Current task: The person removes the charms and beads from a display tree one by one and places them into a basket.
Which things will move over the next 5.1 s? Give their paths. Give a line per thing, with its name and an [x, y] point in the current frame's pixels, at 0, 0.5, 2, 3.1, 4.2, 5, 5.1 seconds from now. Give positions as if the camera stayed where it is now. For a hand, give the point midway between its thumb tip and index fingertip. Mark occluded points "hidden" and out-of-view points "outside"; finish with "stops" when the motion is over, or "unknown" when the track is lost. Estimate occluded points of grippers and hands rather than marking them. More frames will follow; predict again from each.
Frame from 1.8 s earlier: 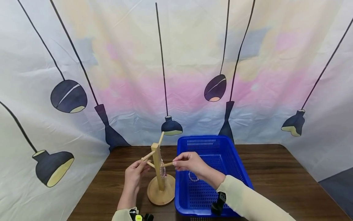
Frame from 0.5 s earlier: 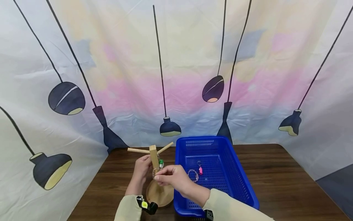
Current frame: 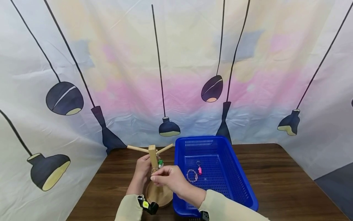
pale pink bead bracelet with charm: [157, 172] [157, 172] [157, 172] [156, 174] [155, 176] [153, 180] [153, 181]
left hand: [152, 157] [152, 156] [136, 146] stops
right hand: [146, 178] [146, 178] [146, 178] [155, 173] [151, 173] [150, 176] [149, 176]

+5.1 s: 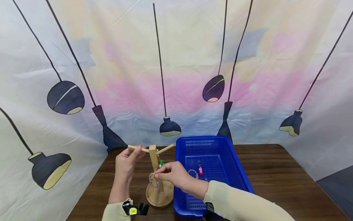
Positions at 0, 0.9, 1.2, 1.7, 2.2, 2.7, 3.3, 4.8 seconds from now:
pale pink bead bracelet with charm: [154, 181] [155, 184] [159, 184] [176, 174] [186, 166] [192, 165] [200, 172] [208, 171]
right hand: [150, 176] [150, 178] [156, 178] [172, 168] [182, 160] [189, 160] [198, 167] [206, 164]

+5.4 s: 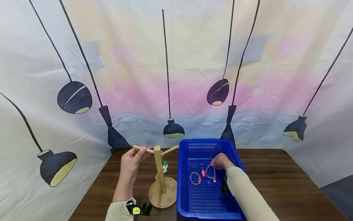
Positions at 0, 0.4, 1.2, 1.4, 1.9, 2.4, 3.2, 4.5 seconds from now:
right hand: [208, 166] [208, 166] [207, 165] [207, 166] [207, 165] [208, 162] [202, 148] [176, 147]

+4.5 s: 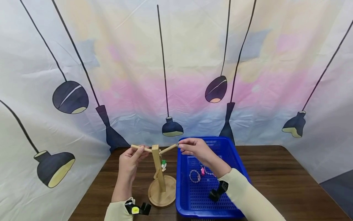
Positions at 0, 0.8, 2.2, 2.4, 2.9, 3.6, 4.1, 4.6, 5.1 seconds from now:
left hand: [139, 147] [140, 145] [147, 140] [148, 140] [150, 139] [138, 137] [137, 158] [138, 163] [138, 164]
right hand: [174, 146] [171, 146] [155, 163] [150, 165] [144, 167] [141, 168] [142, 167] [142, 167] [147, 164]

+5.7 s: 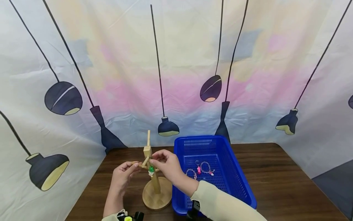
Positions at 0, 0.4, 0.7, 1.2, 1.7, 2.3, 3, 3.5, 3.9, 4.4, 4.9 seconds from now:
green and white charm keychain: [151, 170] [151, 170] [151, 170] [151, 170] [150, 172] [149, 174] [148, 179] [162, 176] [175, 169] [185, 168] [189, 169]
right hand: [146, 159] [146, 159] [147, 158] [146, 160] [146, 162] [144, 164] [145, 168] [158, 164] [172, 158] [182, 159] [187, 160]

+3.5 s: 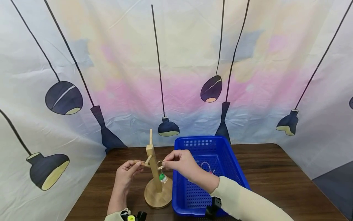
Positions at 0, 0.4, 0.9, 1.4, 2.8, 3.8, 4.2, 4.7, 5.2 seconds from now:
green and white charm keychain: [162, 176] [176, 169] [185, 168] [190, 169] stops
right hand: [158, 164] [173, 158] [182, 159] [187, 161] [189, 159] [188, 160] [190, 161] stops

